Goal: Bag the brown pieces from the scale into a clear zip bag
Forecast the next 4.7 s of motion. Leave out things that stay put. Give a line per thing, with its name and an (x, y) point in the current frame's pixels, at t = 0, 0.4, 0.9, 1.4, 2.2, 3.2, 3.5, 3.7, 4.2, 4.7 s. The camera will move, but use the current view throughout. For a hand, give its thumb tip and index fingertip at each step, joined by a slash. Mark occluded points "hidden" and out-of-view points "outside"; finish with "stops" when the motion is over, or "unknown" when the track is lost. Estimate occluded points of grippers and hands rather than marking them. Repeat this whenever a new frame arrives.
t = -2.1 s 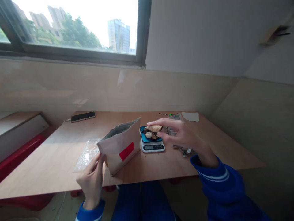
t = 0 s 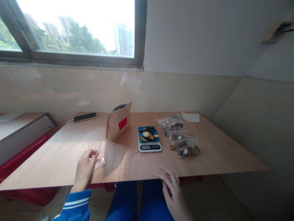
clear zip bag with red seal: (96, 157) (125, 157) (124, 150) (126, 147) (128, 148) (130, 151) stops
bunch of dried brown pieces: (148, 134) (148, 134) (148, 134) (148, 134) (148, 133) (145, 128) (146, 132) (146, 132) (146, 132) (142, 126)
left hand: (99, 152)/(98, 155) (126, 166)/(126, 166) (115, 152)/(112, 156) (121, 148)/(117, 151) (123, 148)/(119, 149) (124, 148)/(121, 151) (122, 147)/(119, 151) (121, 148)/(118, 151) (121, 147)/(118, 151) (123, 147)/(120, 151)
right hand: (165, 182)/(155, 175) (135, 162)/(134, 155) (157, 154)/(154, 146) (151, 138)/(153, 129) (155, 137)/(152, 134) (133, 138)/(128, 133) (142, 138)/(143, 132) (144, 137)/(143, 134) (148, 139)/(146, 134) (141, 132)/(141, 126)

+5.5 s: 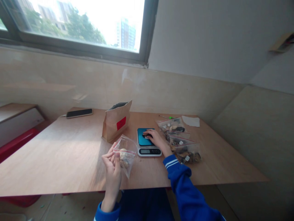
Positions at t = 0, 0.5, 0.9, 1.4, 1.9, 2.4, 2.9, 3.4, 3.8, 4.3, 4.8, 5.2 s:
clear zip bag with red seal: (126, 156) (126, 156) (127, 158) (125, 157) (126, 158) (132, 159) (132, 172) (135, 176) (140, 174) (139, 177) (139, 178) (141, 180)
bunch of dried brown pieces: (125, 158) (125, 160) (127, 160) (125, 159) (126, 160) (132, 167) (132, 179) (135, 184) (141, 181) (140, 185) (139, 188) (141, 189)
left hand: (118, 151)/(114, 155) (118, 152)/(114, 155) (120, 152)/(116, 155) (117, 151)/(113, 155) (118, 152)/(114, 156) (124, 160)/(120, 162) (116, 162)/(116, 157) (112, 164)/(119, 163) (120, 171)/(121, 162) (118, 170)/(117, 172) (117, 174)/(119, 170) (119, 171)/(121, 170)
right hand: (147, 136)/(143, 134) (148, 133)/(145, 129) (133, 139)/(130, 131) (155, 133)/(151, 130) (139, 133)/(134, 128) (136, 162)/(140, 151) (150, 162)/(143, 164) (159, 161)/(152, 161) (162, 160)/(156, 159) (163, 162)/(159, 162) (165, 163)/(158, 163) (166, 165)/(161, 168)

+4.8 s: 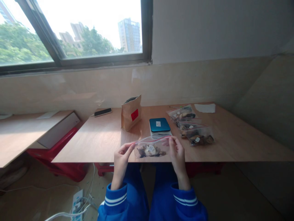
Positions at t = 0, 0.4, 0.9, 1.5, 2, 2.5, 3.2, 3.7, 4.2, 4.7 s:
clear zip bag with red seal: (151, 149) (153, 149) (148, 147) (146, 150) (149, 150) (147, 151) (146, 152) stops
bunch of dried brown pieces: (151, 151) (152, 152) (145, 148) (146, 152) (148, 152) (147, 153) (146, 154) (146, 154) (147, 154) (145, 157)
left hand: (135, 145)/(136, 144) (136, 143)/(138, 144) (134, 141)/(136, 139) (140, 145)/(140, 143) (144, 145)/(144, 145) (143, 146)/(143, 147) (143, 147)/(144, 146) (143, 146)/(143, 148) (145, 147)/(145, 148) (137, 146)/(139, 145)
right hand: (171, 137)/(166, 139) (172, 139)/(169, 142) (164, 140)/(169, 131) (147, 143)/(146, 144) (150, 143)/(150, 145) (147, 145)/(147, 146) (148, 146)/(147, 146) (149, 146)/(147, 147) (152, 144)/(150, 148) (143, 148)/(144, 146)

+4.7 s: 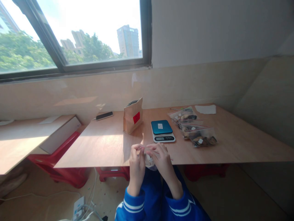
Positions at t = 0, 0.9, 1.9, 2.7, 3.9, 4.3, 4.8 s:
left hand: (141, 148)/(142, 148) (144, 150)/(144, 150) (144, 150)/(145, 151) (146, 150)/(146, 151) stops
right hand: (147, 150)/(148, 149) (150, 150)/(149, 148) (150, 149)/(150, 148) stops

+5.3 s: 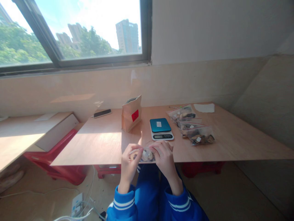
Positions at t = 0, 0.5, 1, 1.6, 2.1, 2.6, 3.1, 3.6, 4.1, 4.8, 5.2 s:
left hand: (142, 149)/(141, 150) (142, 149)/(141, 149) (138, 148)/(138, 148) (139, 148)/(139, 149) (142, 150)/(142, 150) (144, 151)/(144, 152) (144, 150)/(144, 151) (142, 150)/(142, 151) (142, 150)/(142, 150) (136, 146)/(137, 146) (133, 147)/(133, 149)
right hand: (153, 146)/(151, 149) (152, 146)/(151, 144) (154, 148)/(153, 148) (155, 148)/(153, 145) (152, 149)/(151, 149) (150, 149)/(150, 151) (150, 148)/(150, 150) (152, 149)/(152, 150) (152, 149)/(152, 150) (162, 143)/(159, 144) (164, 142)/(161, 143)

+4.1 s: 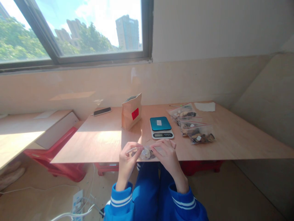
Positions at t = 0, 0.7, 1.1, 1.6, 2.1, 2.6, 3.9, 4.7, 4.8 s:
left hand: (142, 148)/(142, 149) (136, 144)/(137, 145) (132, 145)/(133, 147) (129, 145)/(130, 151) stops
right hand: (152, 147)/(152, 148) (162, 142)/(159, 143) (164, 141)/(161, 141) (167, 141)/(162, 144) (168, 141)/(164, 145) (160, 143)/(158, 143) (159, 144)/(159, 141) (159, 147)/(156, 146) (158, 147)/(156, 146)

